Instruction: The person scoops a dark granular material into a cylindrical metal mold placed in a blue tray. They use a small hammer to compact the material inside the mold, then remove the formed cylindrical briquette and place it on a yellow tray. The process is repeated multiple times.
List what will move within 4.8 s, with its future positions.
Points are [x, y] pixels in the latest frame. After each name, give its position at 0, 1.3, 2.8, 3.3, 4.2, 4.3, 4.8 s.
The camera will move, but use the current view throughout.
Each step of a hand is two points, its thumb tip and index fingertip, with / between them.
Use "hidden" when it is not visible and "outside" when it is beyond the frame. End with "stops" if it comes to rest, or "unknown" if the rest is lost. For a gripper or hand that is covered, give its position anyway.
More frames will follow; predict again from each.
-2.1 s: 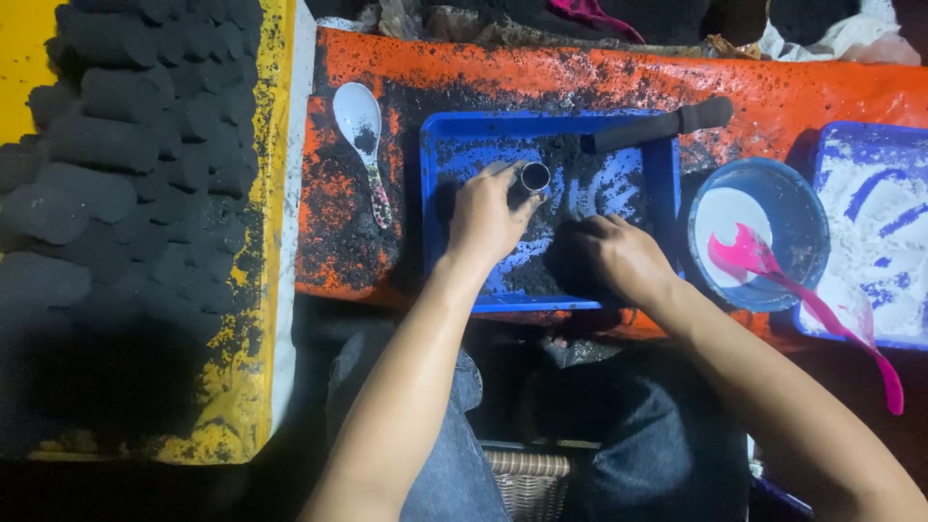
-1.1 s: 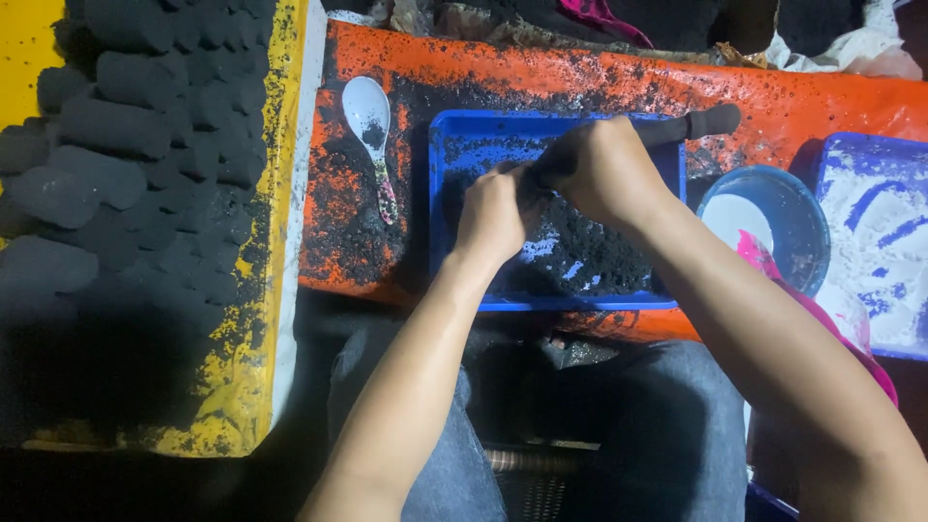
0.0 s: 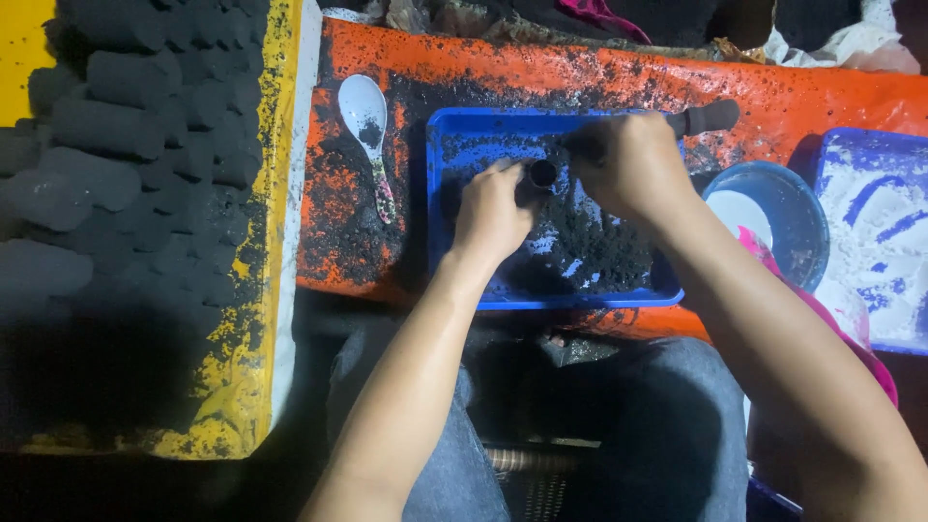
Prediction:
right hand: [577, 163]/[575, 143] [546, 165]/[542, 152] [614, 231]/[608, 221] [543, 169]/[543, 149] [576, 239]/[574, 205] [582, 270]/[572, 225] [603, 226]/[602, 215]

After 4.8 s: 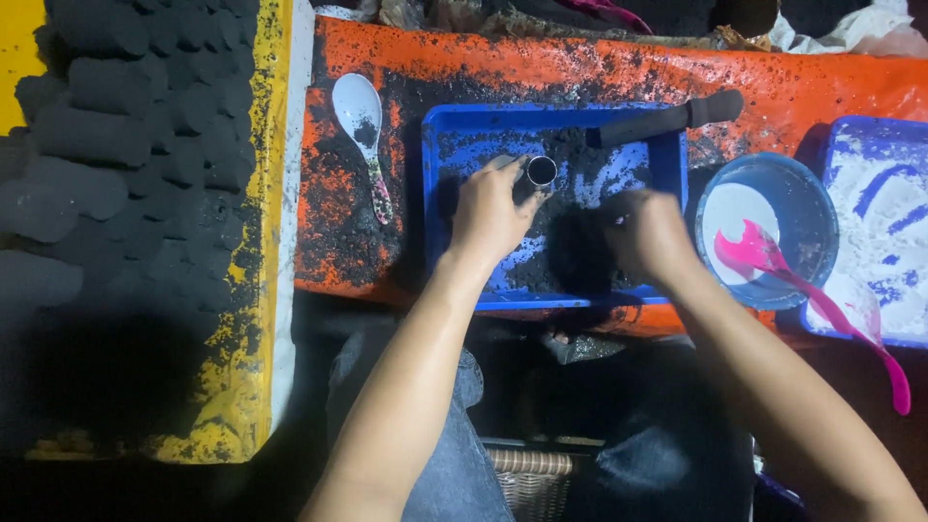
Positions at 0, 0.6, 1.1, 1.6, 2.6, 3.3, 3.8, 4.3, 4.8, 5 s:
dark tamping rod with thick end: [668, 120] [668, 120] [668, 120] [668, 120] [643, 95] [583, 133] [557, 147] [529, 154] [524, 168] [517, 168]
left hand: [537, 197]/[527, 163] [523, 205]/[524, 166] [525, 203]/[528, 161] [529, 202]/[525, 163] [537, 194]/[534, 169] [541, 192]/[532, 171] [529, 195]/[532, 169] [522, 202]/[526, 178] outside/[611, 19] [694, 24]/[581, 54]
right hand: [603, 224]/[603, 212] [554, 206]/[537, 179] [547, 203]/[536, 185] [581, 163]/[575, 140] [661, 69]/[714, 28] [590, 134]/[629, 71] [543, 176]/[560, 96] [529, 199]/[539, 153] [526, 200]/[536, 170] [529, 198]/[536, 162]

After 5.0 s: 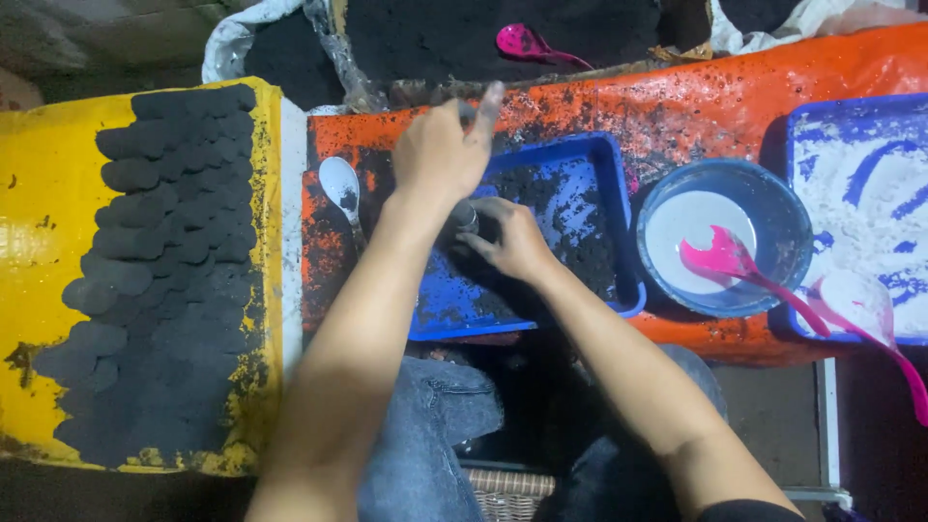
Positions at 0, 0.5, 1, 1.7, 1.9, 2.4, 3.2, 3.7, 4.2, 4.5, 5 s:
left hand: [500, 91]/[464, 117] [513, 113]/[476, 144] [499, 134]/[472, 148] [499, 138]/[474, 156] [496, 139]/[475, 160] [460, 114]/[485, 168] [486, 100]/[493, 144] [507, 127]/[488, 143] [491, 135]/[476, 164] [494, 138]/[472, 161] [486, 148]/[470, 163]
right hand: [462, 236]/[464, 205] [458, 242]/[460, 215] [462, 238]/[465, 219] [469, 239]/[469, 224] [469, 240]/[473, 225] [464, 238]/[469, 212] [461, 238]/[464, 210] [465, 239]/[466, 216] stops

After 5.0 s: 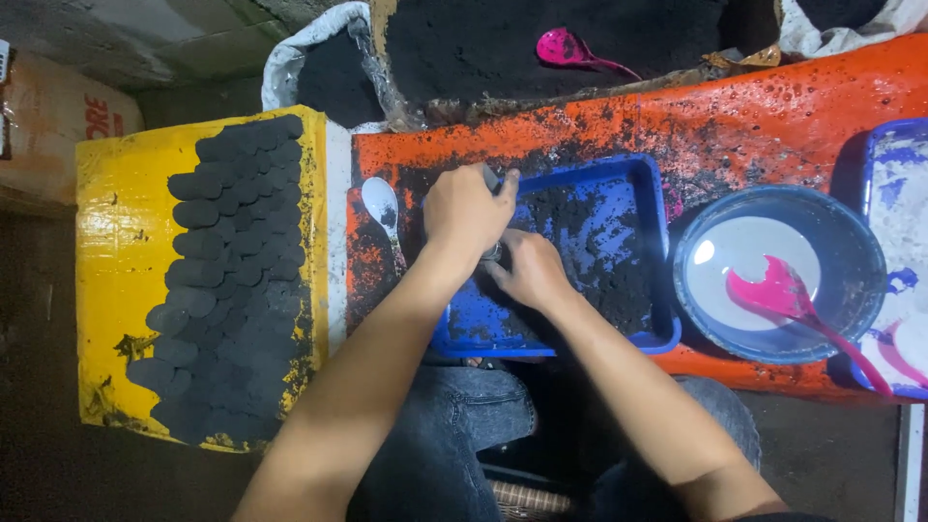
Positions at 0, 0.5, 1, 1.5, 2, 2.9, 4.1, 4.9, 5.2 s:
cylindrical metal mold tube: [492, 254] [494, 253] [494, 254] [495, 257] [496, 252] [474, 254] [472, 256] [487, 256] [497, 270]
dark tamping rod with thick end: hidden hidden hidden hidden hidden [478, 232] [475, 239] [484, 239] [488, 257]
left hand: [508, 186]/[494, 197] [509, 186]/[495, 201] [499, 188]/[497, 208] [509, 188]/[501, 208] [501, 165]/[505, 190] [501, 244]/[474, 218] [496, 250]/[478, 237] [482, 268]/[508, 275] [487, 255]/[510, 263]

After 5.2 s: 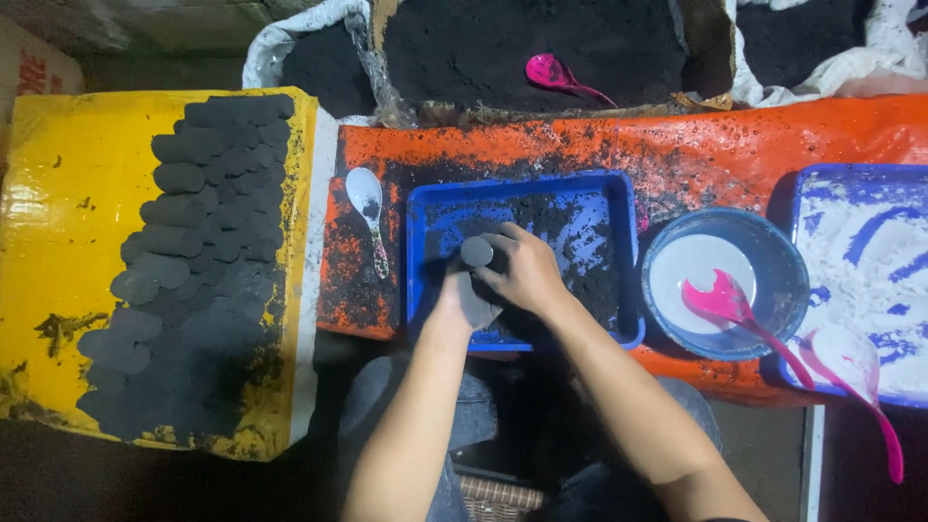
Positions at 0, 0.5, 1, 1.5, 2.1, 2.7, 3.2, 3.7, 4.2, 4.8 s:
cylindrical metal mold tube: [481, 268] [486, 261] [485, 258] [476, 255] [472, 246] [471, 246] [492, 256] [480, 271] [467, 271] hidden
dark tamping rod with thick end: [477, 254] [523, 313] [518, 312] [507, 306] [508, 308] [506, 307] [522, 287] [485, 281] [488, 291] hidden
left hand: [471, 254]/[491, 265] [482, 246]/[482, 260] [485, 249]/[468, 257] [477, 234]/[461, 247] [468, 227]/[482, 245] [468, 231]/[482, 249] [474, 232]/[492, 256] [484, 238]/[507, 252] [451, 247]/[484, 259] [534, 168]/[486, 142]
right hand: [481, 273]/[482, 240] [528, 289]/[530, 304] [512, 334]/[522, 312] [501, 318]/[518, 302] [488, 313]/[517, 310] [490, 316]/[519, 312] [506, 286]/[528, 269] [475, 290]/[479, 262] [472, 291]/[469, 261] [476, 277]/[476, 273]

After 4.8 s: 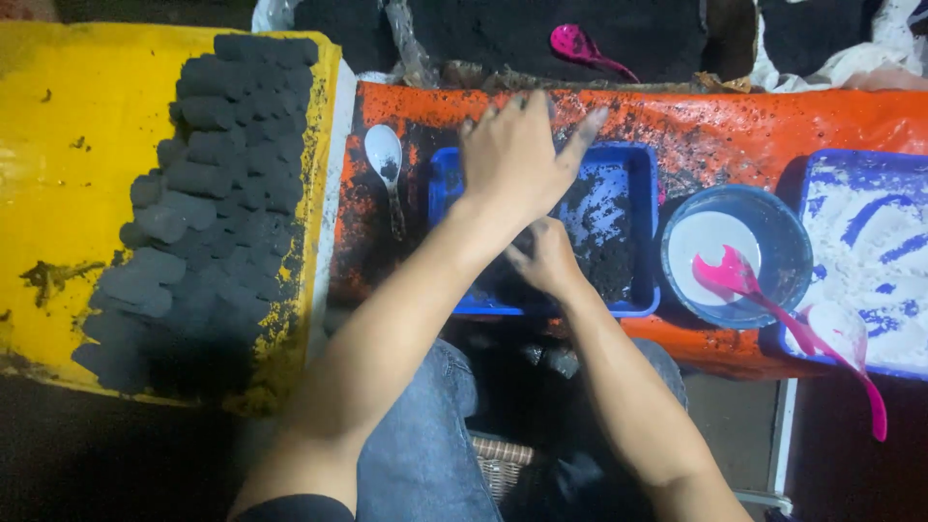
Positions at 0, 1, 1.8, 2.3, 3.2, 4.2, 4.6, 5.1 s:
black cylindrical briquette: hidden hidden [497, 210] [497, 210] [497, 210] [528, 204] [516, 204] [512, 204]
left hand: [605, 116]/[541, 95] [596, 130]/[542, 148] [482, 205]/[469, 204] [507, 238]/[490, 200] [501, 228]/[488, 204] [518, 236]/[521, 195] [533, 207]/[510, 194] [530, 215]/[506, 198]
right hand: [505, 238]/[506, 234] [513, 235]/[516, 229] [629, 182]/[645, 168] [630, 182]/[645, 170] [621, 165]/[735, 145] [525, 211]/[539, 201] [524, 216]/[537, 195] [518, 221]/[527, 195]

